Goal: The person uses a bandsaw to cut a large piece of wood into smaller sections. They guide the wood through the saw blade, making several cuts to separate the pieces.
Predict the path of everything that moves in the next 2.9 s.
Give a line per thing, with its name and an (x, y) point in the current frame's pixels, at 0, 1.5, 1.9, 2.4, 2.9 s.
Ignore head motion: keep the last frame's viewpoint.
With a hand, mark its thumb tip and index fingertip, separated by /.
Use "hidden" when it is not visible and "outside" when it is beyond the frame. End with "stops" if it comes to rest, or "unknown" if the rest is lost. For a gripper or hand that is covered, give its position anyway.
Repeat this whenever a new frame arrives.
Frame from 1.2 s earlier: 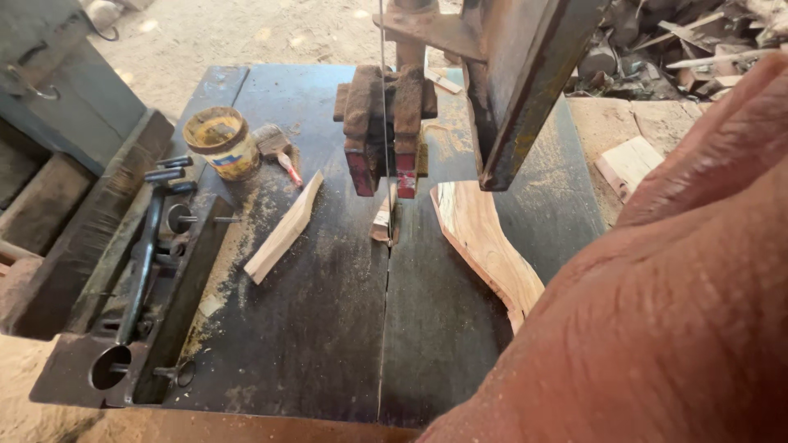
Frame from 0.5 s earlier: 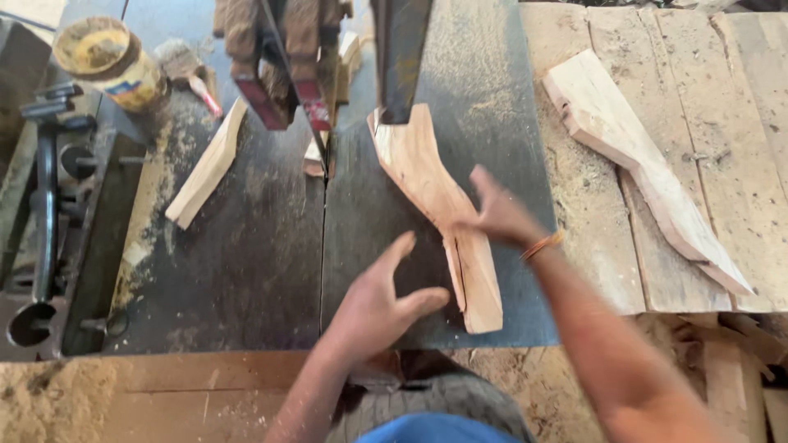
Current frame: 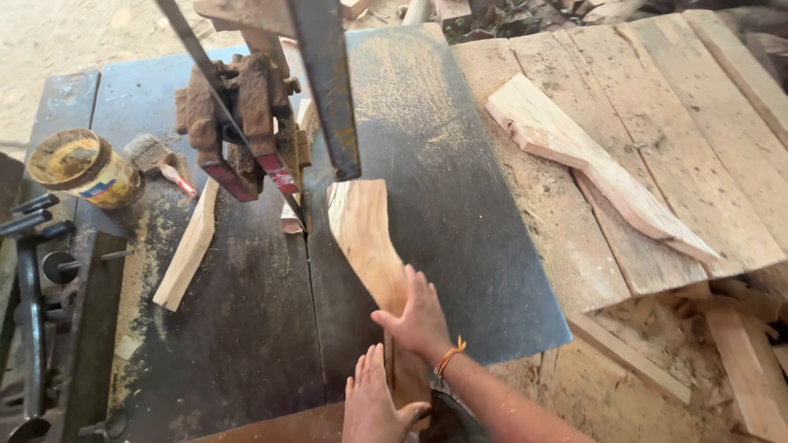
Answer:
large curved wooden board: (388, 283) (362, 320) stops
left hand: (424, 412)/(373, 345) (362, 329)/(315, 289) stops
right hand: (376, 314)/(414, 264) (365, 354)/(392, 295) stops

